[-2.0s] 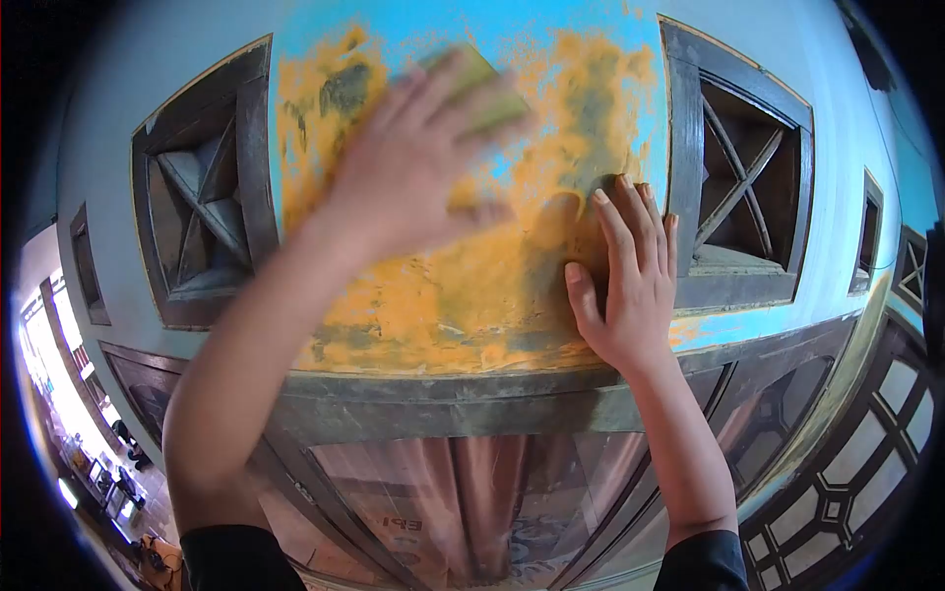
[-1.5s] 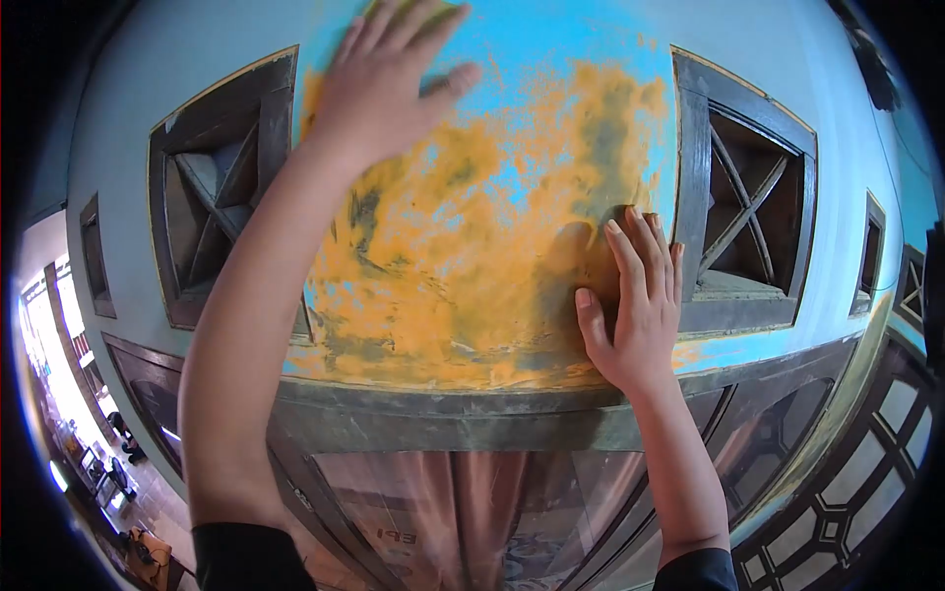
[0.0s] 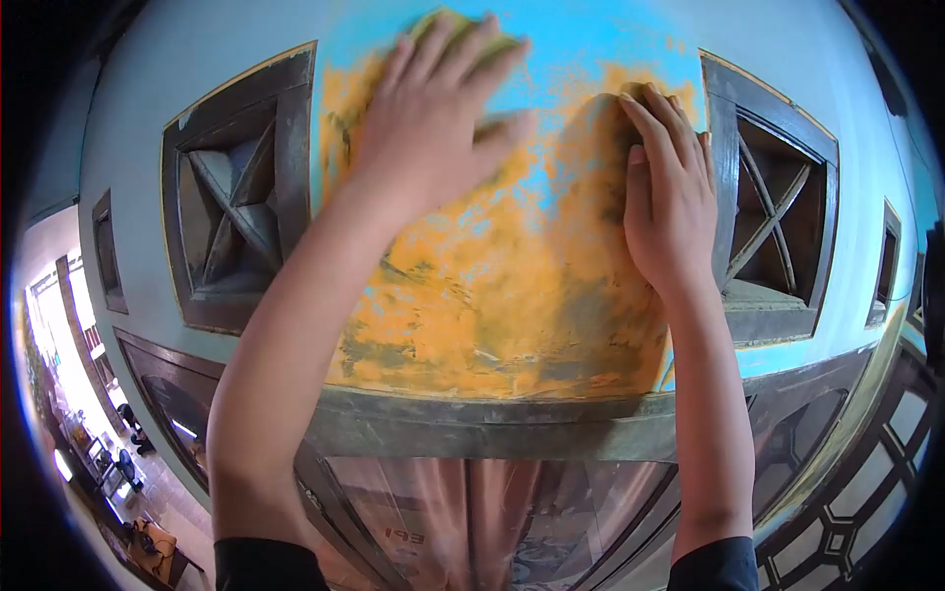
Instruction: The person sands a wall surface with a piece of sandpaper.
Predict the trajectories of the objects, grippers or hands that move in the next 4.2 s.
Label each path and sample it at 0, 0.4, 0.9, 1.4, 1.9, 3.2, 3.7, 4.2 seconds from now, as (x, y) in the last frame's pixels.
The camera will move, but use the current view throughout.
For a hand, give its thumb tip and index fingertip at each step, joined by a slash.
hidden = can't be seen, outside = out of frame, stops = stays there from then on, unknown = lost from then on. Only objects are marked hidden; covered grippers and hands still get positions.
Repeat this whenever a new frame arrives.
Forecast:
yellow-green sandpaper: (455, 47) (442, 38) (512, 50) (519, 44) (309, 41) (518, 186) (504, 328) (362, 301)
left hand: (527, 121)/(527, 44) (510, 103)/(492, 28) (572, 117)/(558, 30) (577, 122)/(574, 39) (400, 62)/(380, 6) (579, 261)/(595, 179) (523, 408)/(555, 348) (432, 374)/(408, 302)
right hand: (648, 152)/(633, 103) (650, 153)/(635, 105) (650, 151)/(635, 103) (652, 150)/(638, 105) (646, 149)/(633, 103) (663, 152)/(685, 94) (589, 325)/(594, 273) (564, 414)/(594, 368)

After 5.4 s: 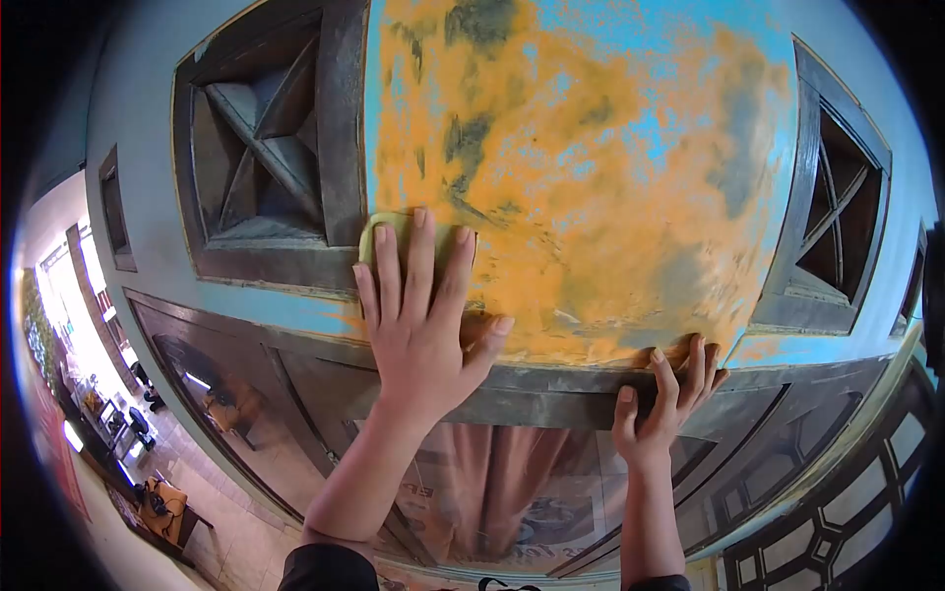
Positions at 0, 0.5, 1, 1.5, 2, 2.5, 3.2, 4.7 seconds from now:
yellow-green sandpaper: (416, 254) (435, 280) (447, 310) (432, 291) (433, 292) (426, 319) (329, 322) (352, 313)
left hand: (500, 318)/(454, 238) (524, 351)/(476, 263) (527, 376)/(483, 296) (510, 361)/(467, 278) (516, 343)/(475, 265) (501, 371)/(465, 304) (395, 368)/(353, 310) (429, 368)/(382, 301)

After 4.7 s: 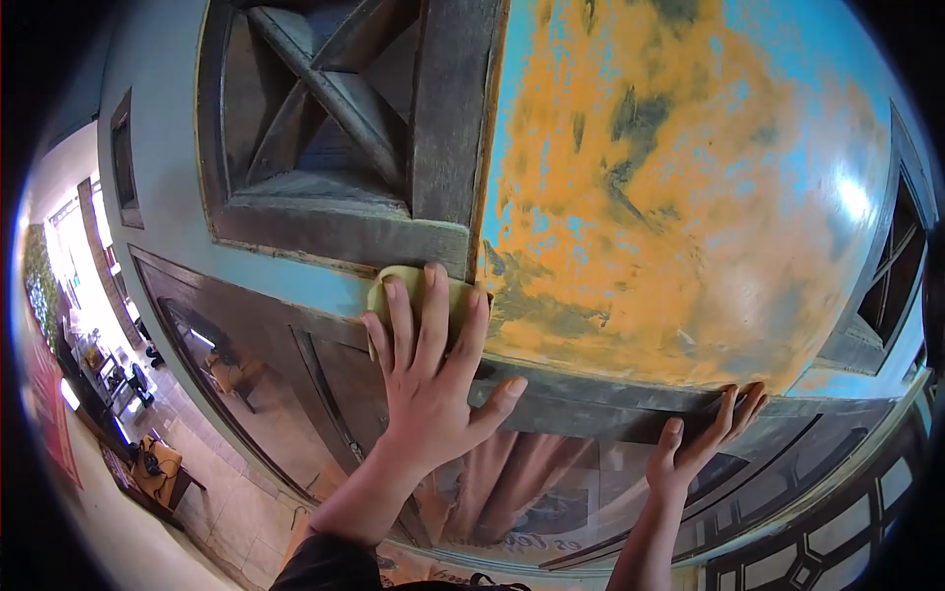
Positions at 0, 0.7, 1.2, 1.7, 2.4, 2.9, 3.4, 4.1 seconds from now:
yellow-green sandpaper: (425, 306) (427, 319) (424, 314) (422, 323) (414, 313) (415, 313) (423, 327) (434, 336)
left hand: (517, 379)/(469, 294) (515, 394)/(467, 309) (514, 388)/(463, 304) (516, 391)/(460, 310) (507, 384)/(452, 304) (507, 382)/(452, 301) (513, 395)/(460, 317) (524, 403)/(473, 324)

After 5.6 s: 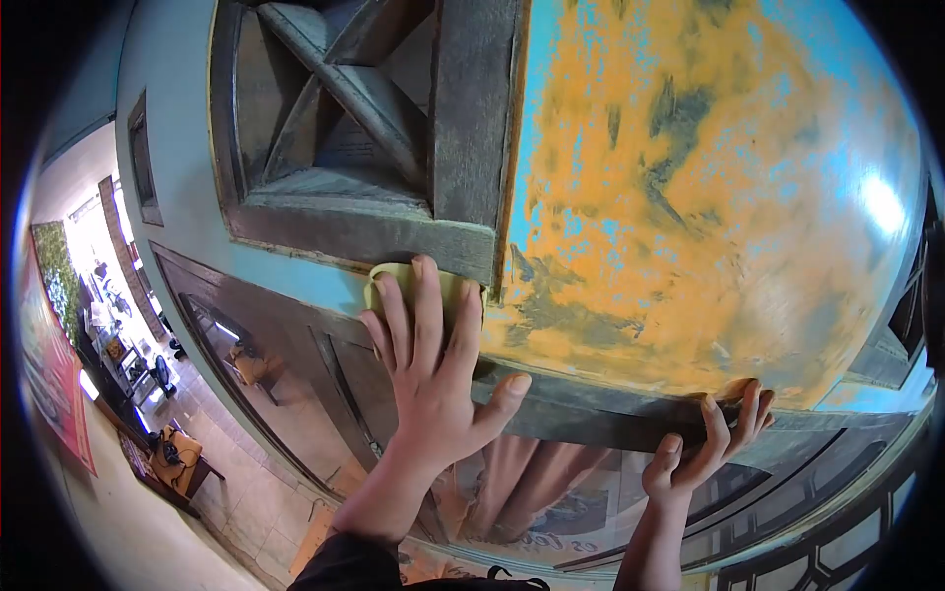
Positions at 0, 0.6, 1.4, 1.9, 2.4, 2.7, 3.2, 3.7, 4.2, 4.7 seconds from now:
yellow-green sandpaper: (422, 300) (428, 301) (488, 359) (503, 322) (523, 359) (543, 369) (581, 373) (719, 374) (772, 368) (753, 354)
left hand: (523, 372)/(456, 284) (528, 386)/(473, 300) (578, 425)/(531, 341) (596, 416)/(548, 322) (607, 428)/(568, 342) (611, 438)/(591, 358) (618, 433)/(648, 383) (679, 433)/(699, 429) (623, 412)/(634, 371) (573, 412)/(572, 367)

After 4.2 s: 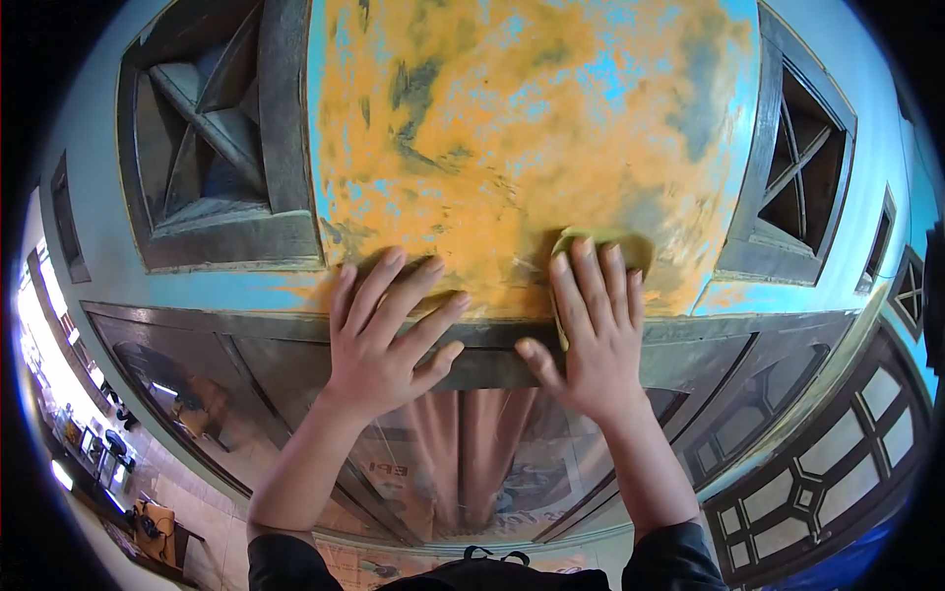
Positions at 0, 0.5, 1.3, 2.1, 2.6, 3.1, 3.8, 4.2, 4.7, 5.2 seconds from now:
yellow-green sandpaper: (598, 273) (570, 264) (519, 314) (613, 300) (635, 275) (619, 305) (590, 237) (589, 206) (565, 205) (564, 191)
left hand: (455, 340)/(453, 301) (425, 355)/(410, 313) (412, 365)/(402, 325) (435, 362)/(412, 314) (443, 348)/(424, 302) (439, 353)/(414, 298) (453, 229)/(451, 137) (451, 229)/(453, 141) (434, 237)/(439, 160) (430, 240)/(431, 167)
right hand: (524, 338)/(553, 261) (477, 337)/(519, 257) (450, 375)/(465, 313) (534, 349)/(571, 288) (550, 326)/(593, 261) (547, 354)/(576, 292) (523, 317)/(548, 224) (525, 296)/(545, 203) (497, 296)/(503, 213) (505, 299)/(509, 215)

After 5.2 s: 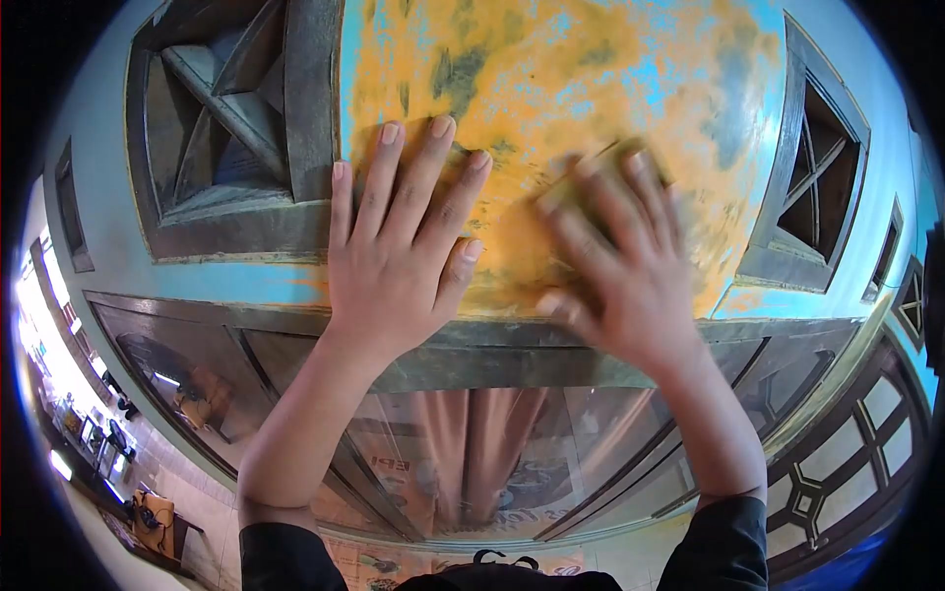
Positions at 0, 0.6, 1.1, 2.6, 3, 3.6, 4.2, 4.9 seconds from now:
yellow-green sandpaper: (605, 192) (707, 100) (675, 134) (708, 107) (676, 111) (556, 238) (610, 194) (620, 203)
left hand: (468, 236)/(470, 160) (509, 55)/outside (496, 68)/outside (487, 86)/(505, 8) (491, 85)/(492, 2) (488, 85)/(491, 1) (491, 90)/outside (496, 94)/(517, 1)
right hand: (542, 299)/(549, 213) (642, 169)/(654, 78) (610, 234)/(611, 134) (635, 162)/(658, 80) (590, 206)/(606, 112) (514, 337)/(498, 258) (537, 290)/(562, 195) (542, 286)/(566, 194)

